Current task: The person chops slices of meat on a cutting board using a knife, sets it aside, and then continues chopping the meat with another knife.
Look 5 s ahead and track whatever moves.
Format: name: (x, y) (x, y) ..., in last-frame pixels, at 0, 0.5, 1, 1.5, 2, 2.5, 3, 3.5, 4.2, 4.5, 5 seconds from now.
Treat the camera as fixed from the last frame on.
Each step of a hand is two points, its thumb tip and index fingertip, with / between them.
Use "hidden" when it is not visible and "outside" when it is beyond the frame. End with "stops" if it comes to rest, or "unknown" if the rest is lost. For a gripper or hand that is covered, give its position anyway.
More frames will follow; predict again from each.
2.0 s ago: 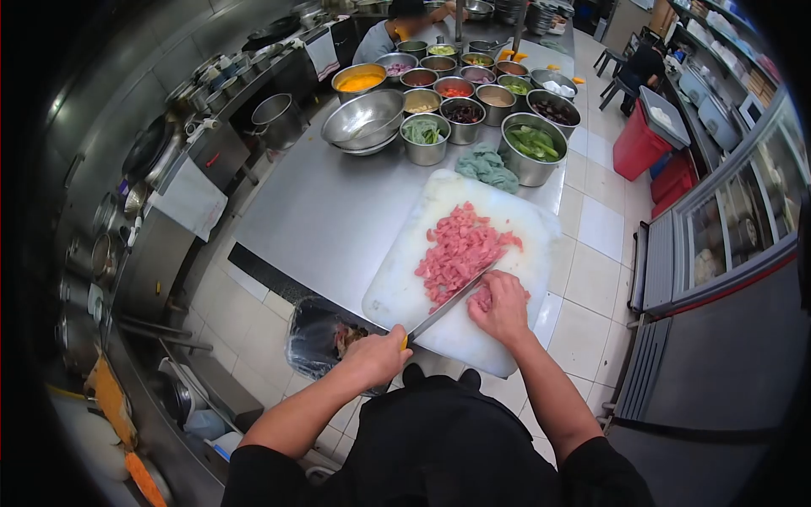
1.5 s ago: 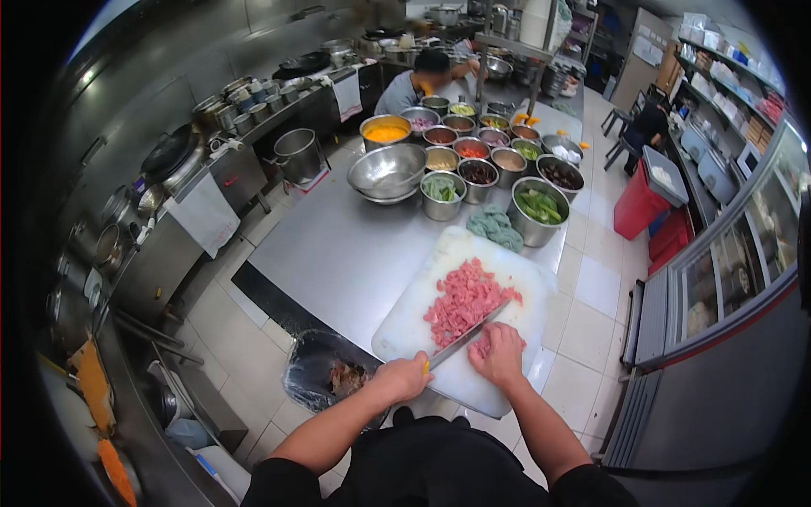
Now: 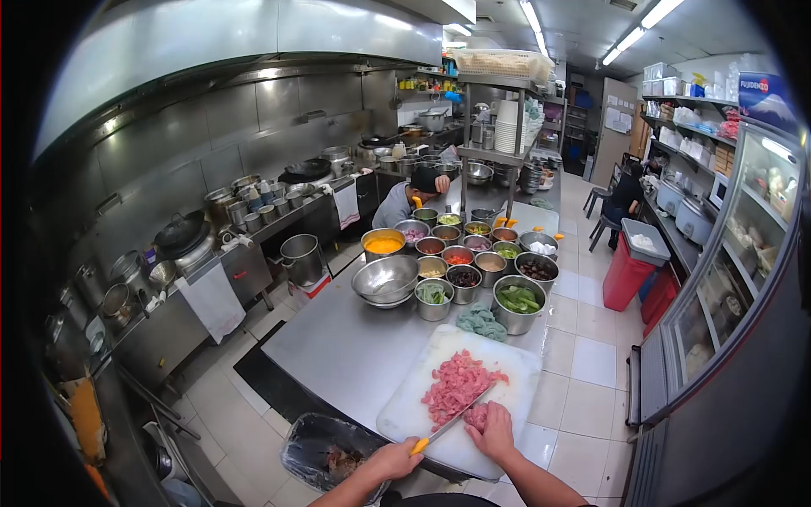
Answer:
yellow-handled knife: (451, 421) (444, 419) (439, 416) (457, 414) (430, 432) (431, 431) (449, 418) (432, 428) (430, 427) (436, 425) (427, 432)
bunch of raw meat slices: (476, 416) (471, 418) (463, 422) (464, 428) (463, 430) (469, 428) (470, 423) stops
left hand: (423, 457)/(417, 441) (411, 448)/(412, 438) (404, 443)/(407, 438) (430, 441)/(425, 435) (402, 458)/(397, 454) (400, 451)/(401, 449) (420, 438)/(422, 436) (396, 447)/(397, 446) (395, 445)/(397, 444) (401, 446)/(404, 441) (397, 458)/(406, 440)
right hand: (466, 429)/(489, 402) (460, 426)/(482, 403) (464, 419)/(481, 404) (473, 421)/(479, 413) stops

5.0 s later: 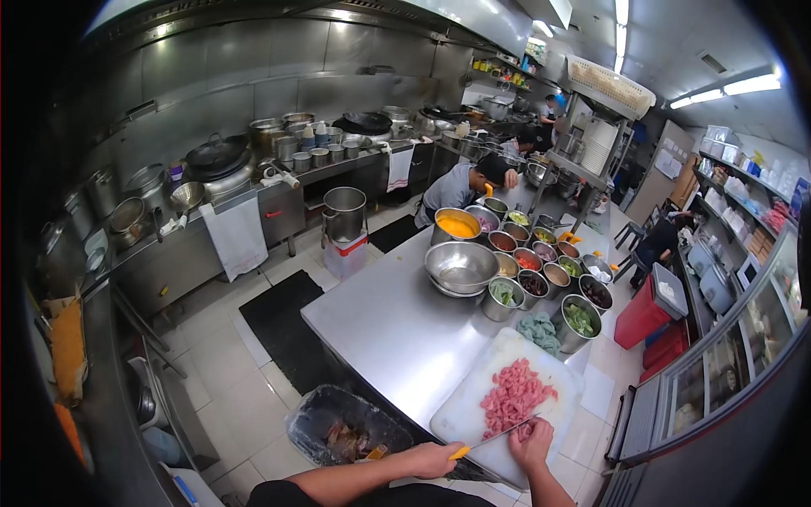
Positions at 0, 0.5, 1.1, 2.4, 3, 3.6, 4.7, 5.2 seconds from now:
yellow-handled knife: (489, 440) (496, 436) (498, 431) (516, 424) (491, 439) (496, 436) (490, 436) (506, 426)
left hand: (454, 463)/(462, 444) (460, 458)/(473, 438) (458, 448)/(471, 433) (480, 442)/(479, 438) (453, 455)/(447, 453) (460, 448)/(453, 449) (449, 451)/(447, 447) (470, 439)/(466, 434)
right hand: (515, 432)/(531, 423) (515, 433)/(529, 425) (512, 433)/(530, 423) (534, 433)/(539, 428) (525, 432)/(531, 428) (512, 438)/(530, 426) (519, 433)/(530, 426) (520, 432)/(537, 419)

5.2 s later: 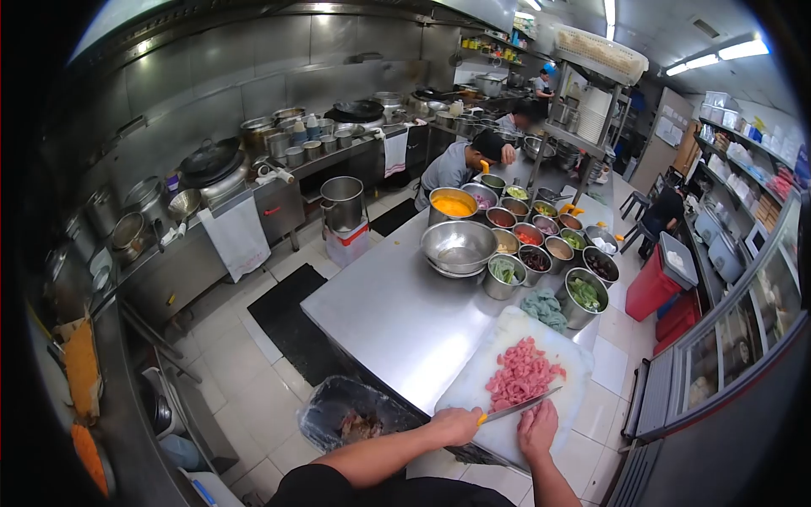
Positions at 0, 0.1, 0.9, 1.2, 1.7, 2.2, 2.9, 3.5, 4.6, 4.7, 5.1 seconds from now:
yellow-handled knife: (512, 409) (516, 408) (524, 411) (496, 426) (518, 413) (520, 412) (500, 420) (498, 421) (507, 416) (509, 414) (514, 409)
left hand: (475, 424)/(471, 419) (478, 421)/(476, 416) (479, 434)/(480, 429) (452, 442)/(448, 440) (483, 432)/(481, 428) (483, 431)/(482, 424) (458, 434)/(459, 431) (461, 438)/(457, 432) (476, 437)/(471, 428) (478, 435)/(472, 426) (483, 430)/(476, 421)

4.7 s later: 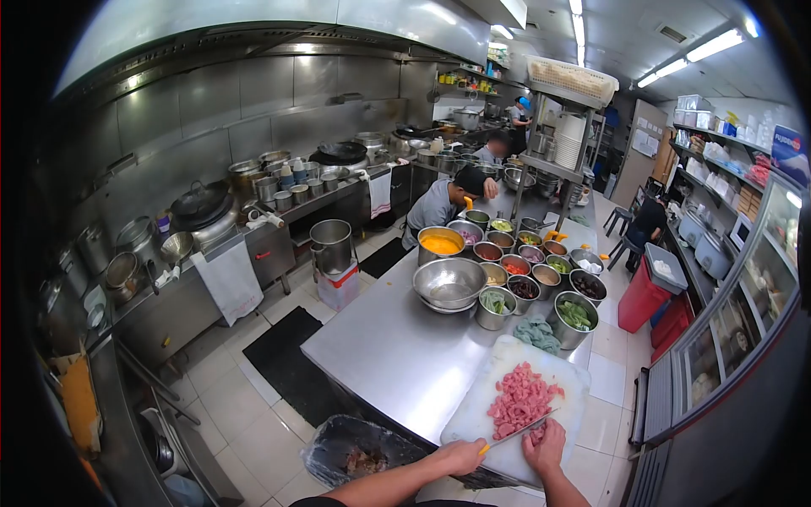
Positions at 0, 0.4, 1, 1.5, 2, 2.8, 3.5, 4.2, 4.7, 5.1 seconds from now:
yellow-handled knife: (513, 435) (517, 429) (515, 431) (534, 427) (518, 437) (516, 432) (501, 447) (511, 441) (520, 434) (523, 428)
left hand: (485, 457)/(478, 449) (490, 452)/(482, 445) (483, 451)/(477, 444) (505, 451)/(496, 445) (488, 460)/(477, 454) (488, 451)/(478, 444) (470, 470)/(460, 463) (479, 463)/(470, 457) (491, 454)/(482, 445) (489, 448)/(487, 440)

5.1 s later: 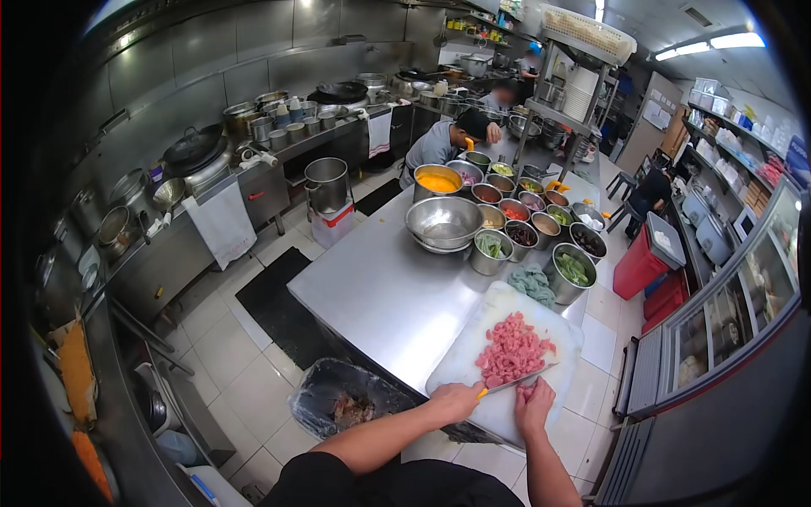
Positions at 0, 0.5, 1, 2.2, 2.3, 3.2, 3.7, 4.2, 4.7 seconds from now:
yellow-handled knife: (512, 383) (516, 381) (521, 389) (512, 386) (519, 384) (510, 391) (511, 400) (514, 395) (494, 397)
left hand: (475, 401)/(473, 392) (475, 404)/(476, 398) (481, 409)/(480, 405) (477, 407)/(467, 396) (485, 407)/(475, 395) (476, 412)/(466, 401) (472, 423)/(462, 412) (480, 418)/(470, 406) (461, 420)/(448, 408)
right hand: (515, 394)/(539, 377) (528, 399)/(542, 387) (520, 397)/(530, 391) (524, 400)/(537, 389) (528, 402)/(542, 391) (521, 402)/(533, 393) (522, 405)/(532, 397) (517, 406)/(532, 395) (522, 398)/(540, 380)

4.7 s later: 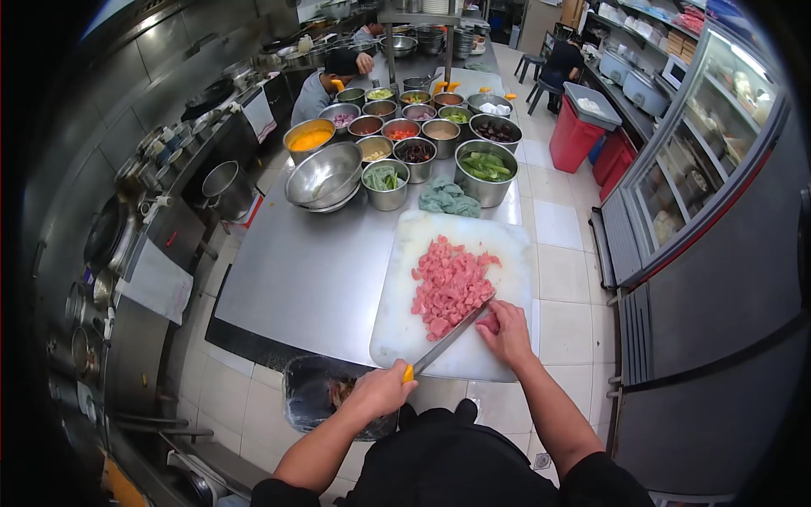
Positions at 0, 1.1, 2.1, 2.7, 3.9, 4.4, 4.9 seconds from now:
yellow-handled knife: (442, 345) (464, 328) (453, 344) (438, 362) (452, 341) (437, 359) (447, 341)
left hand: (417, 384)/(399, 374) (428, 361)/(429, 351) (416, 376)/(417, 367) (406, 398)/(403, 387) (426, 377)/(416, 365) (404, 397)/(399, 385) (418, 377)/(411, 366)
right hand: (480, 330)/(491, 303) (476, 339)/(486, 331) (477, 336)/(486, 330) (480, 335)/(490, 320) (473, 337)/(481, 330) stops

